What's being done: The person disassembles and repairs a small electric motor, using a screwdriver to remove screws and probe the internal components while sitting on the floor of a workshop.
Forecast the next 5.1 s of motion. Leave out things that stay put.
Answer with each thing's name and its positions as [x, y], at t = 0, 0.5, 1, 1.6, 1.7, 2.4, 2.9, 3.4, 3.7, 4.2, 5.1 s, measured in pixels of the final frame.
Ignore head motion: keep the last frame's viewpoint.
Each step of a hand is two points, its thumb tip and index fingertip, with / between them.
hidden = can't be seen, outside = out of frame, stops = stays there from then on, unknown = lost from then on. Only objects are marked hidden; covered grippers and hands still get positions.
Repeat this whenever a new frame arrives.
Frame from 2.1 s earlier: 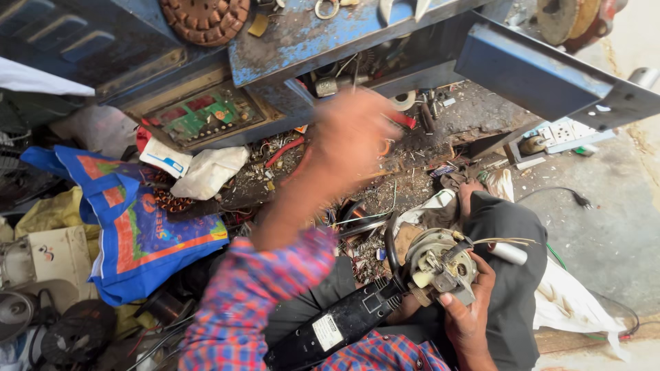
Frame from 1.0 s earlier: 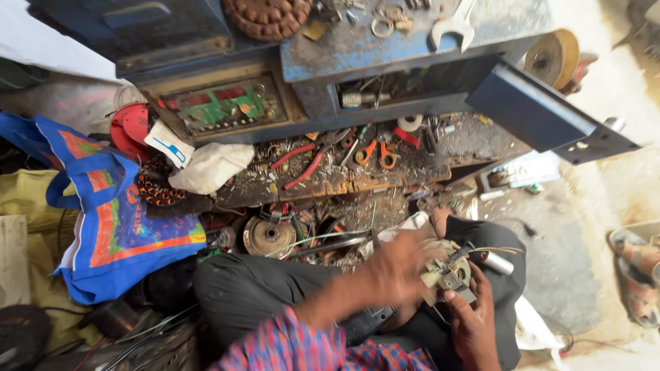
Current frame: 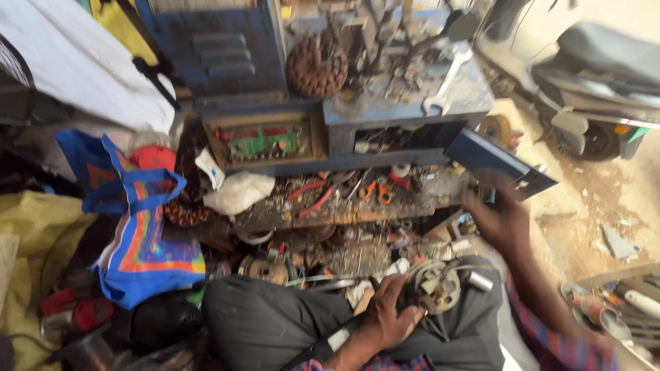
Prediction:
electric fan motor with capacitor and black stand: [433, 286] [421, 276] [432, 277] [437, 274] [435, 272] [428, 268] [430, 268] [432, 264] [439, 264] [443, 269] [449, 266]
left hand: [414, 308]/[405, 273] [411, 306]/[401, 273] [411, 301]/[401, 270] [395, 290]/[390, 271] [351, 246]/[349, 241] [299, 197]/[299, 198] [301, 197]/[300, 200] [306, 195]/[306, 193] [315, 187]/[314, 184] [429, 295]/[428, 284] [445, 316]/[456, 294]
right hand: [468, 194]/[478, 182] [451, 85]/[455, 80] [459, 298]/[464, 284] [455, 291]/[451, 274] [453, 290]/[450, 273] [451, 285]/[447, 270] [450, 284]/[447, 267] [450, 286]/[449, 269] [454, 290]/[456, 269] [449, 294]/[456, 274] [446, 325]/[443, 318]

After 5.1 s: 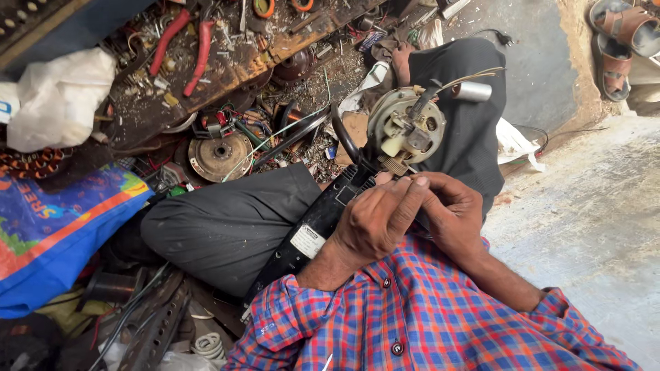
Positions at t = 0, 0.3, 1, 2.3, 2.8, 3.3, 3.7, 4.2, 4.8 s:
electric fan motor with capacitor and black stand: [406, 127] [401, 134] [383, 137] [385, 135] [386, 133] [381, 134] [382, 135] [386, 136] [390, 130]
left hand: [410, 200]/[419, 175] [377, 173]/[364, 150] [369, 177]/[362, 157] [365, 172]/[362, 160] [365, 172]/[359, 156] [363, 171]/[357, 153] [363, 170]/[356, 154] [364, 172]/[353, 156] [363, 168]/[357, 153]
right hand: [418, 190]/[414, 180] [428, 163]/[427, 158] [405, 164]/[406, 154] [410, 158]/[419, 150] [410, 155]/[422, 152] [409, 157]/[412, 150] [405, 158]/[411, 151] [409, 161]/[416, 156] [405, 157]/[413, 151]

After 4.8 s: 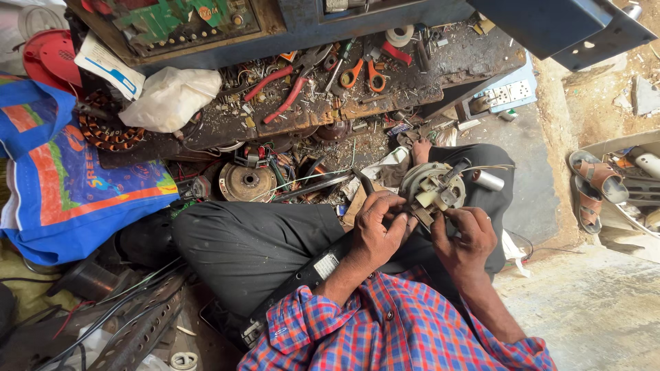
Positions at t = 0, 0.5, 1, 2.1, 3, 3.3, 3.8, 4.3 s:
screwdriver with green handle and yellow-sleeved shaft: hidden hidden hidden [405, 238] [397, 267] [412, 248] [398, 239] [525, 238]
left hand: [404, 215]/[402, 201] [407, 201]/[403, 180] [387, 47]/[378, 37] [398, 250]/[400, 246] [414, 273]/[412, 256] [418, 261]/[426, 247] [411, 244]/[403, 230] [407, 236]/[400, 198]
right hand: [439, 214]/[448, 210] [442, 211]/[454, 201] [476, 220]/[485, 207] [506, 162]/[468, 166] [489, 156]/[443, 186] [490, 170]/[443, 193] [486, 185]/[435, 196] [608, 254]/[549, 221]

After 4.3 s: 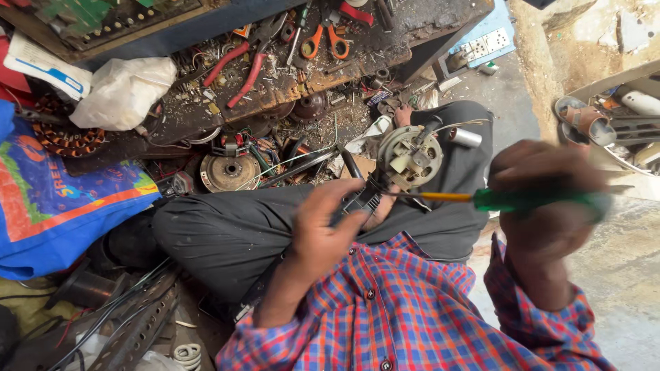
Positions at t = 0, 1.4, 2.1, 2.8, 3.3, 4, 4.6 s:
electric fan motor with capacitor and black stand: [409, 157] [412, 141] [406, 146] [407, 161] [402, 160] [408, 147] [406, 162]
screwdriver with green handle and yellow-sleeved shaft: [480, 198] [452, 182] [452, 202] [446, 204] [420, 204] [426, 182] [472, 190]
left hand: [368, 214]/[354, 175] [413, 188]/[424, 173] [413, 188]/[430, 170] [391, 178]/[424, 150] [392, 179]/[418, 150] [469, 244]/[483, 167] [465, 224]/[466, 199]
right hand: [558, 202]/[505, 176] [433, 205]/[456, 152] [435, 208]/[465, 181] [452, 217]/[477, 203] [444, 232]/[442, 212] [415, 200]/[463, 167] [411, 186]/[422, 178]

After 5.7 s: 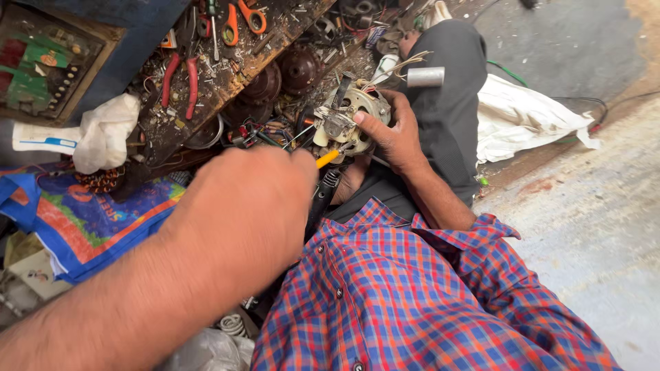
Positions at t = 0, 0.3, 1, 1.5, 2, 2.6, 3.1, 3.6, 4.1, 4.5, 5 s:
screwdriver with green handle and yellow-sleeved shaft: [319, 163] [311, 161] [290, 159] [289, 164] [296, 165] [276, 185] [274, 187] [283, 182] [273, 193] [275, 193] [285, 184]
left hand: [285, 197]/[278, 189] [286, 208]/[280, 204] [288, 175]/[279, 152] [287, 183]/[278, 160] [284, 198]/[267, 191] [262, 207]/[250, 189] [260, 204]/[251, 189] [275, 202]/[257, 195] [262, 211]/[252, 195] [263, 212]/[254, 197] [275, 199]/[263, 189]
right hand: [360, 117]/[373, 93] [352, 115]/[375, 88] [347, 112]/[376, 91] [348, 113]/[378, 93] [348, 115]/[380, 93] [354, 118]/[377, 97] stops

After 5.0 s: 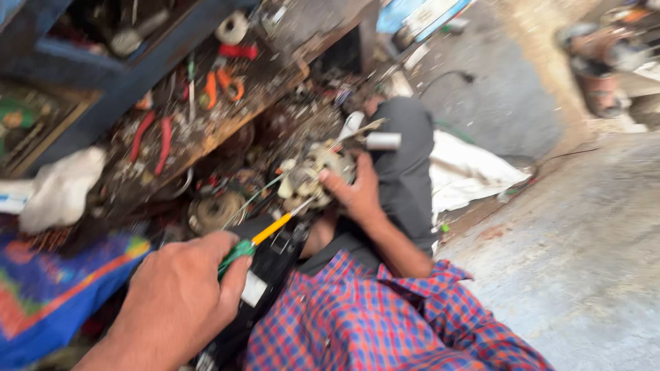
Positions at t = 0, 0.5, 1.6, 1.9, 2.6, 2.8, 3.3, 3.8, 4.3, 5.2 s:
screwdriver with green handle and yellow-sleeved shaft: [254, 241] [277, 222] [251, 259] [255, 248] [263, 248] [262, 249] [251, 257] [257, 248] [260, 245] [258, 235]
left hand: [244, 256]/[233, 246] [276, 256]/[261, 240] [242, 290]/[234, 261] [244, 274]/[234, 258] [256, 277]/[234, 275] [254, 277]/[231, 276] [242, 283]/[224, 279] [243, 274]/[229, 269] [256, 261]/[232, 269] [244, 255]/[219, 265]

